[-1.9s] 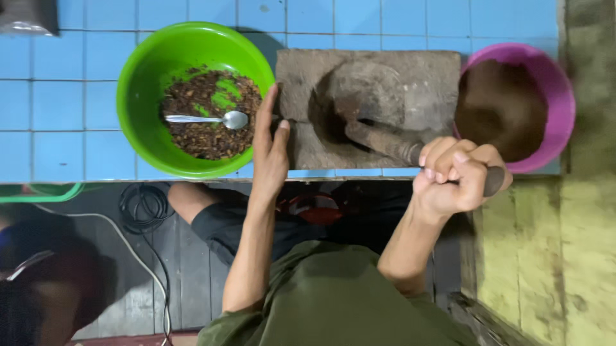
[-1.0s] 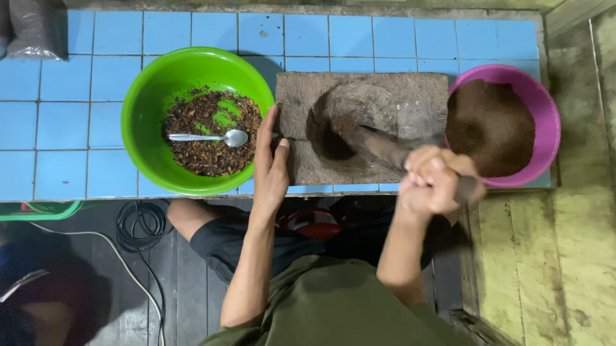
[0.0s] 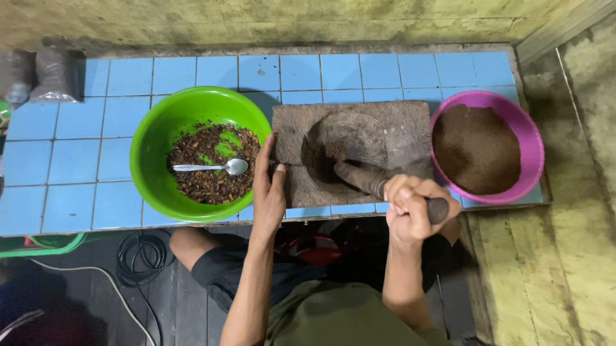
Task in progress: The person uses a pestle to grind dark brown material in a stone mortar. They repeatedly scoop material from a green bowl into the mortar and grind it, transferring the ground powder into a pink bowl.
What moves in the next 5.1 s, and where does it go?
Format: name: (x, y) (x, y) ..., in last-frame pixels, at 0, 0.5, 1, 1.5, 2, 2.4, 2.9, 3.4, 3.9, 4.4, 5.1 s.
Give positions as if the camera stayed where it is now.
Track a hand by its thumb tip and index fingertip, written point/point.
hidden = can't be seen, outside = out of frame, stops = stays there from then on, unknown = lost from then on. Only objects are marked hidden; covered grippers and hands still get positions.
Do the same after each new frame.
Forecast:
long dark brown pestle: (384, 187) (367, 188) (355, 178) (400, 179) (408, 178) (396, 176) (387, 176) (379, 180) (385, 189) (377, 193) (394, 177)
right hand: (401, 194)/(409, 214) (366, 187)/(373, 208) (347, 168)/(349, 191) (414, 171)/(422, 192) (430, 173)/(435, 191) (418, 163)/(419, 182) (411, 170)/(415, 189) (385, 180)/(393, 198) (402, 187)/(409, 204) (390, 197)/(394, 218) (422, 171)/(424, 186)

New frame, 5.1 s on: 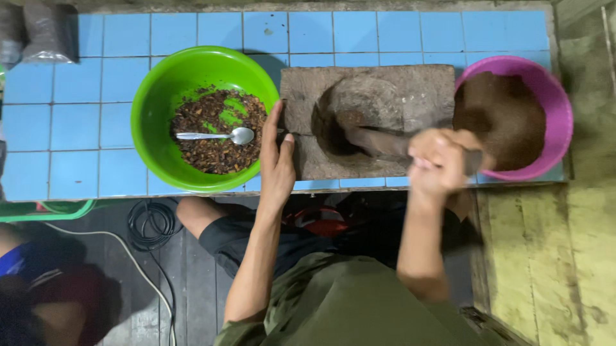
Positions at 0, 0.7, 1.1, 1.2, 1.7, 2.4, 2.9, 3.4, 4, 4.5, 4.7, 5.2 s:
long dark brown pestle: (411, 148) (394, 150) (437, 155) (407, 145) (439, 136) (403, 147) (415, 135) (434, 151) (431, 151) (428, 154) (413, 128) (423, 151)
right hand: (443, 142)/(444, 158) (402, 145)/(412, 169) (464, 146)/(468, 175) (435, 133)/(434, 154) (491, 122)/(483, 152) (435, 139)/(438, 162) (458, 123)/(453, 149) (477, 146)/(475, 169) (468, 138)/(470, 165) (468, 145)/(467, 171) (453, 115)/(447, 144) (448, 144)/(451, 167)

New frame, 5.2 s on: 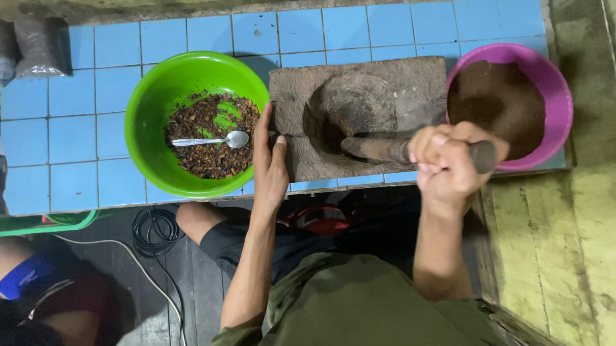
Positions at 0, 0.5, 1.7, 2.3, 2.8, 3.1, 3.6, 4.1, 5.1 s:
long dark brown pestle: (412, 152) (411, 162) (400, 154) (398, 153) (398, 162) (398, 157) (424, 145) (441, 131) (420, 139)
right hand: (437, 144)/(440, 167) (419, 157)/(432, 182) (425, 145)/(430, 170) (415, 145)/(428, 171) (413, 163)/(424, 184) (410, 156)/(415, 177) (464, 130)/(468, 154) (481, 115)/(485, 140) (457, 117)/(468, 141)

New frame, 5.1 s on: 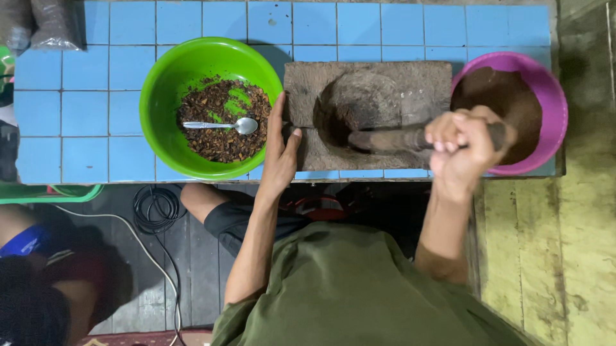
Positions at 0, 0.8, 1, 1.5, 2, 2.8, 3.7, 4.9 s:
long dark brown pestle: (424, 139) (401, 139) (409, 145) (413, 139) (409, 130) (400, 158) (402, 144) (406, 141)
right hand: (459, 121)/(467, 145) (428, 130)/(428, 150) (433, 140)/(437, 158) (444, 124)/(449, 149) (435, 114)/(440, 136) (416, 160)/(423, 182) (428, 139)/(429, 159) (432, 131)/(437, 153)

